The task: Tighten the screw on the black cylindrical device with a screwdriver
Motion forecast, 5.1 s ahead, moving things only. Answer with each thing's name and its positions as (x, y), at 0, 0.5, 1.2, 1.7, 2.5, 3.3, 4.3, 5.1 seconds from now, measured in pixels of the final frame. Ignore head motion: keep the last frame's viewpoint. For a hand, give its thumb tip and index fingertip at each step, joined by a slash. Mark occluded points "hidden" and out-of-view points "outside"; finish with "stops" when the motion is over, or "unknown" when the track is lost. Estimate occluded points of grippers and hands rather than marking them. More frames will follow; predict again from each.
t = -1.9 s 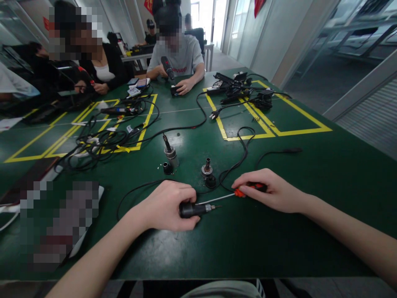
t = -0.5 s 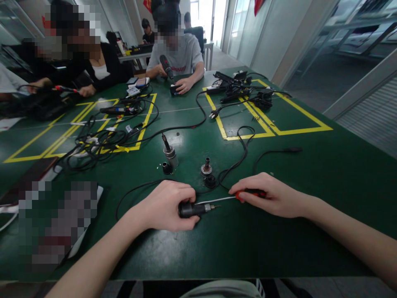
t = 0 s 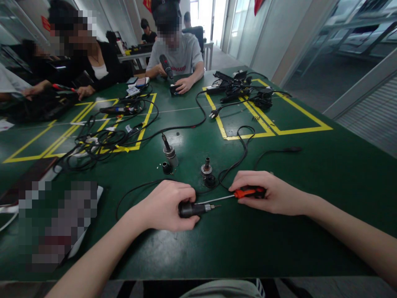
right hand: (237, 199)/(229, 195) (238, 199)/(229, 195) (234, 199)/(230, 197) (242, 197)/(237, 199) (239, 200)/(237, 202) (239, 191)/(239, 196) (237, 199)/(231, 195) (235, 196)/(231, 201)

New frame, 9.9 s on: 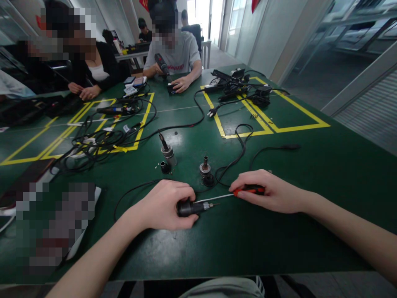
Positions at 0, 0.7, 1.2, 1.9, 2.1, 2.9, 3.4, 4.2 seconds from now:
right hand: (235, 195)/(229, 197) (235, 191)/(228, 195) (237, 199)/(230, 194) (236, 193)/(229, 192) (235, 192)/(229, 194) (236, 196)/(229, 192) (237, 201)/(228, 201) (236, 206)/(231, 204)

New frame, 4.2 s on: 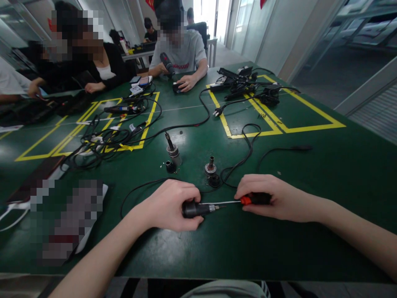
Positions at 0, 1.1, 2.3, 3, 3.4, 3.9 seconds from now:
right hand: (243, 207)/(237, 205) (242, 199)/(232, 199) (243, 205)/(235, 205) (244, 202)/(242, 199) (243, 197)/(240, 195) (241, 200)/(237, 200)

